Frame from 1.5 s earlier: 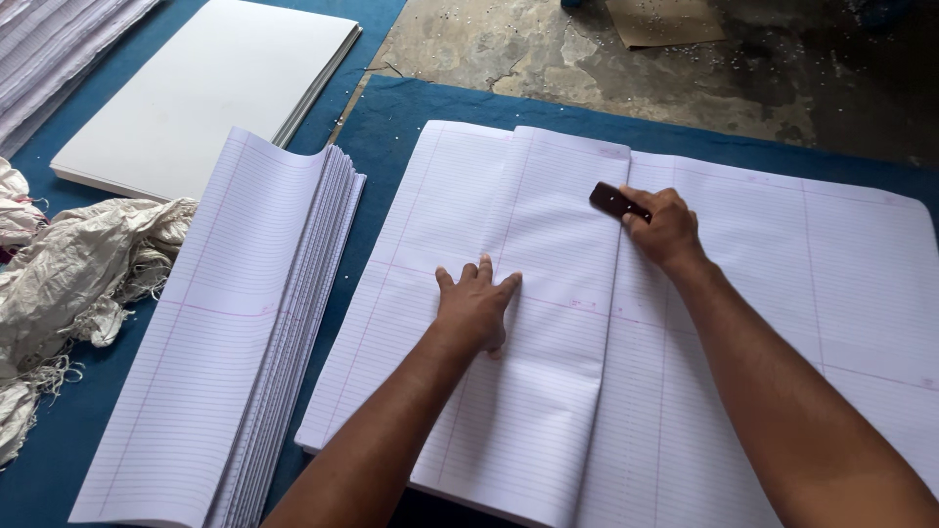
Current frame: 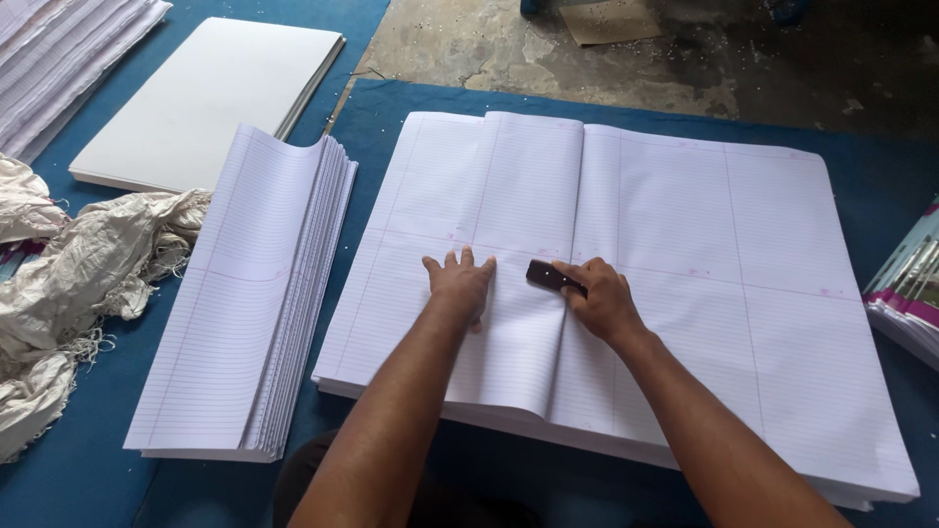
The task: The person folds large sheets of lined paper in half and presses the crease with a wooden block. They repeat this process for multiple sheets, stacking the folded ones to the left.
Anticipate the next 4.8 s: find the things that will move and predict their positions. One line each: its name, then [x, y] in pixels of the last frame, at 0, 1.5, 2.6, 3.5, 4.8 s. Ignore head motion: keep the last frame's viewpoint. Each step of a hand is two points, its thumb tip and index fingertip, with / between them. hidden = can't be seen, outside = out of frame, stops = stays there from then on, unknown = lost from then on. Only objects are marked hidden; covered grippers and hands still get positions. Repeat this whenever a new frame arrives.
dark wooden block: [556, 279] [572, 387] [879, 358] [908, 435] [924, 423]
left hand: [473, 328]/[495, 256] [473, 324]/[484, 259] [471, 325]/[483, 258] [471, 314]/[486, 261] [543, 255]/[543, 256]
right hand: [566, 291]/[555, 265] [579, 395]/[555, 373] [877, 355]/[880, 335] [901, 409]/[910, 406] [713, 319]/[713, 324]

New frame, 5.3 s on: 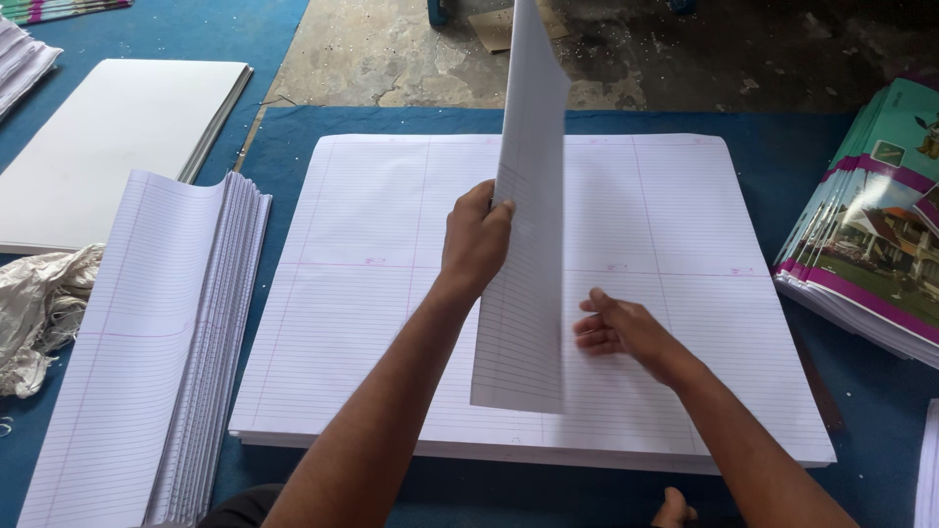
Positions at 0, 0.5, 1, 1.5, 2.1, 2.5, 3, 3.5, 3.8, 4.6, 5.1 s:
folded lined paper sheet: [528, 227] [508, 271] [505, 269] [435, 244] [239, 255] [147, 313] [135, 341] [151, 340] [157, 339] [131, 347] [131, 347]
left hand: [506, 203]/[513, 200] [460, 257]/[459, 247] [463, 296]/[440, 271] [381, 266]/[377, 232] [191, 276]/[179, 239] [98, 333]/[80, 297] [88, 371]/[77, 345] [95, 376]/[67, 355] [102, 372]/[73, 354] [290, 308]/[294, 291] [447, 336]/[447, 313]
right hand: [595, 290]/[582, 310] [553, 330]/[557, 318] [534, 328]/[554, 305] [448, 307]/[477, 277] [249, 329]/[283, 294] [142, 382]/[185, 339] [136, 409]/[175, 372] [156, 412]/[208, 345] [154, 412]/[213, 345] [330, 334]/[345, 301] [489, 346]/[495, 329]

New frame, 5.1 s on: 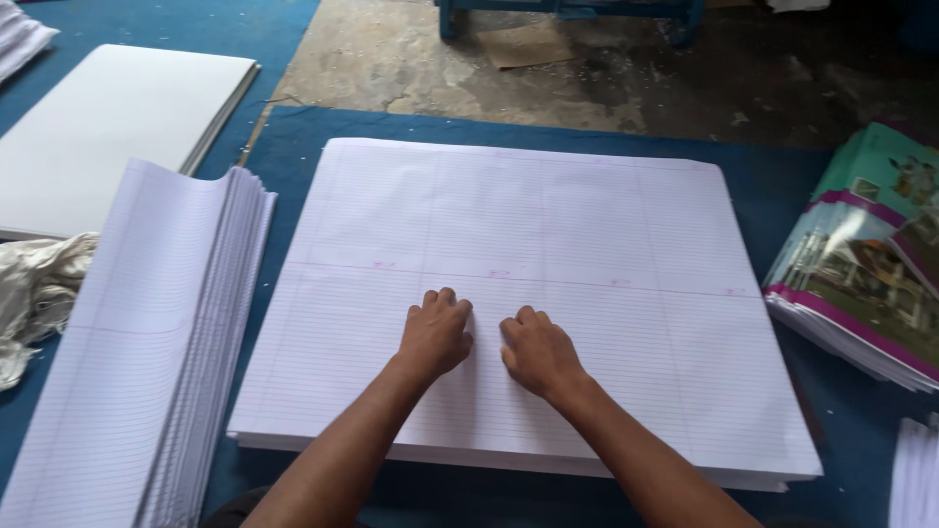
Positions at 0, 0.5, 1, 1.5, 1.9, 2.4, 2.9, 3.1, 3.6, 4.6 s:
large flat lined paper sheet: [544, 283] [544, 283] [544, 283] [544, 283] [544, 283] [544, 283] [544, 283] [544, 283] [549, 273] [567, 267]
left hand: [463, 338]/[463, 316] [564, 359]/[555, 325] [571, 365]/[562, 318] [570, 360]/[564, 314] [566, 358]/[563, 312] [571, 355]/[574, 320] [702, 474]/[721, 387] [694, 463]/[709, 392] [719, 445]/[699, 399] [741, 319]/[718, 313]
right hand: [506, 350]/[511, 333] [645, 354]/[642, 331] [744, 388]/[776, 375] [742, 388]/[772, 392] [752, 383]/[776, 381] [769, 382]/[781, 385] [769, 381]/[782, 382] [773, 380]/[786, 381] [783, 375]/[797, 373] [804, 427]/[829, 465]

